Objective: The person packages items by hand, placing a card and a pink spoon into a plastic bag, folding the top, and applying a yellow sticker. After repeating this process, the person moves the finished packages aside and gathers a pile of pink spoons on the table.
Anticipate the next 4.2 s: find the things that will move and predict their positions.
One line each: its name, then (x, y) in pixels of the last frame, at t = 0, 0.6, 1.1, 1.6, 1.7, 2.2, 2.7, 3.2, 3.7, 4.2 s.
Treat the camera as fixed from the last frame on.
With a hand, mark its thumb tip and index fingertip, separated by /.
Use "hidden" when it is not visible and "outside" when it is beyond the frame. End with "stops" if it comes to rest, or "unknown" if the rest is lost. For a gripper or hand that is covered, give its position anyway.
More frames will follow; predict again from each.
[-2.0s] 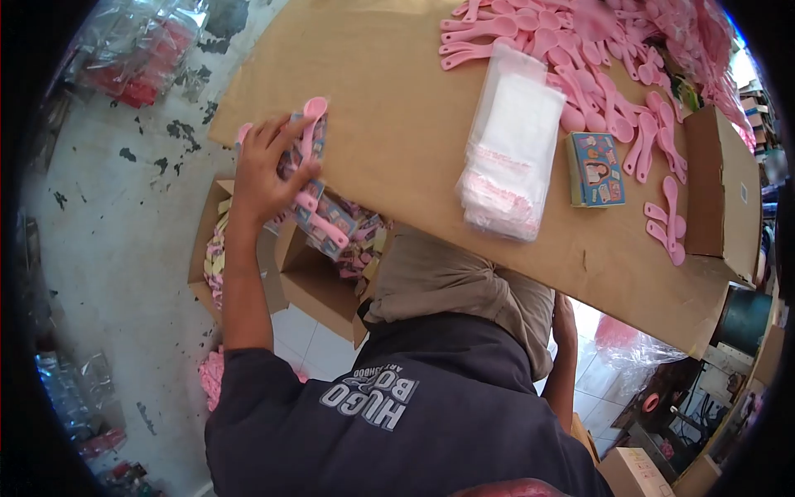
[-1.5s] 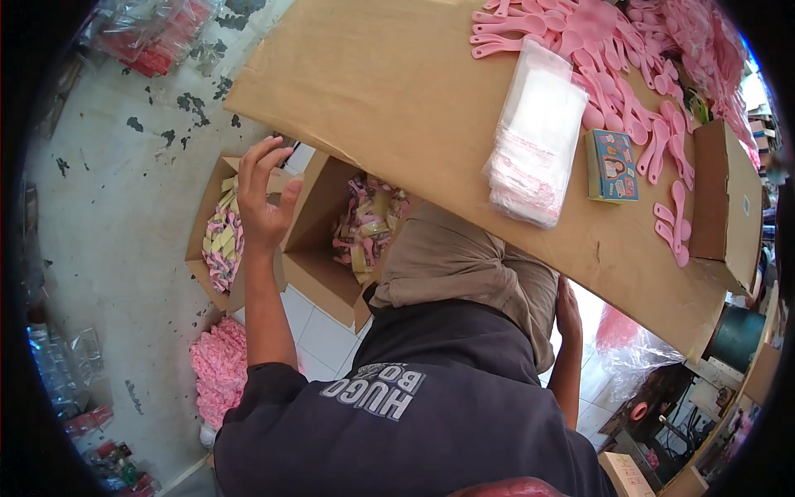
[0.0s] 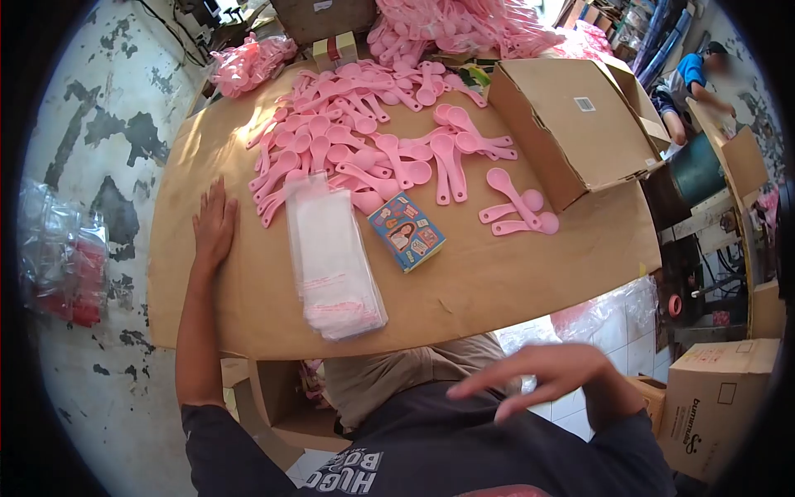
pink plastic spoon: hidden hidden hidden hidden hidden (247, 138) (247, 138) (247, 138) (245, 151) (242, 154)
left hand: (234, 197)/(221, 175) (241, 153)/(229, 135) (244, 125)/(238, 116) (240, 123)/(243, 121) (244, 123)/(245, 119) (256, 123)/(262, 114) (246, 123)/(256, 114) (257, 133)/(258, 115) (262, 133)/(265, 124) (265, 131)/(262, 131)
right hand: (504, 416)/(462, 389) (430, 180)/(439, 123) (417, 78)/(416, 77) (427, 67)/(435, 58) (426, 68)/(435, 58) (418, 82)/(424, 68) (417, 78)/(423, 66) (415, 85)/(416, 81) (413, 88)/(416, 80) (413, 85)/(417, 74)

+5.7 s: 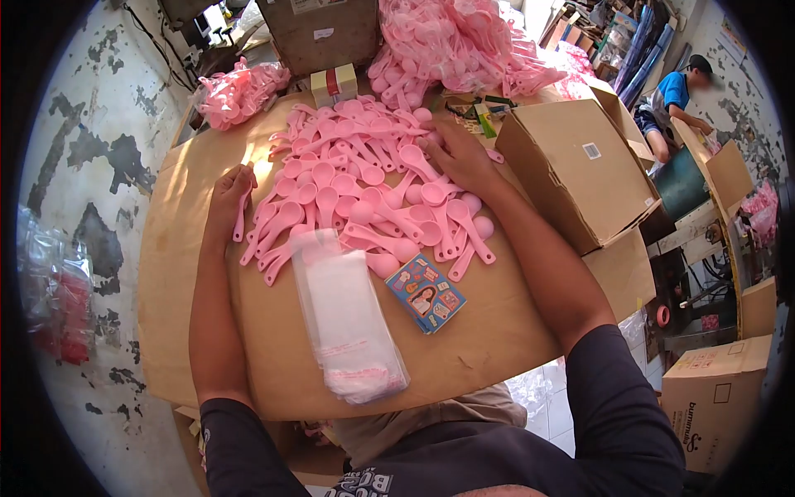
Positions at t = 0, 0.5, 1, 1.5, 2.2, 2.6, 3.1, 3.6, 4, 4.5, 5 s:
pink plastic spoon: (242, 209) (230, 197) (236, 218) (236, 226) hidden hidden hidden hidden hidden hidden hidden
left hand: (249, 162)/(253, 184) (215, 152)/(226, 160) (210, 148)/(223, 185) (234, 145)/(230, 187) (231, 147)/(225, 186) (236, 147)/(233, 187) (255, 153)/(268, 168) (259, 132)/(264, 127) (315, 105)/(313, 100) (326, 120)/(328, 120) (379, 94)/(373, 87)

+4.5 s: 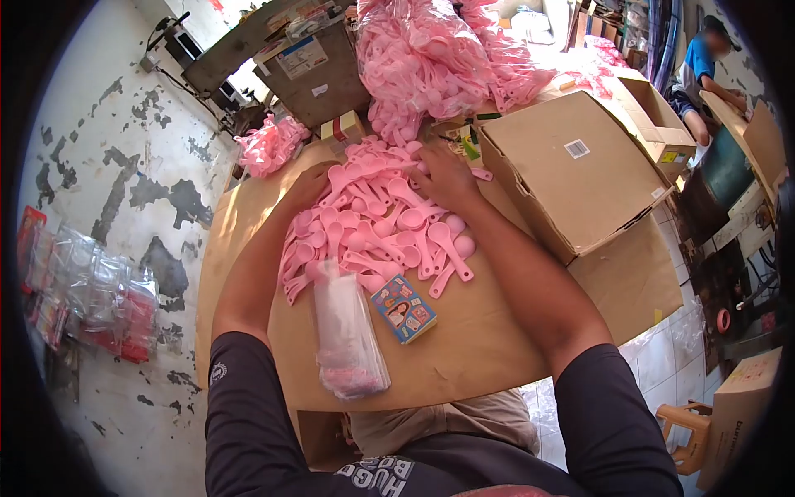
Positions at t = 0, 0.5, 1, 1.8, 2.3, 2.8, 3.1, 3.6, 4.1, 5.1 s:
left hand: (332, 166)/(338, 163) (367, 138)/(367, 130) (380, 147)/(376, 138) (344, 131)/(337, 119) (345, 129)/(338, 122) (343, 133)/(339, 120) (336, 136)/(340, 118) stops

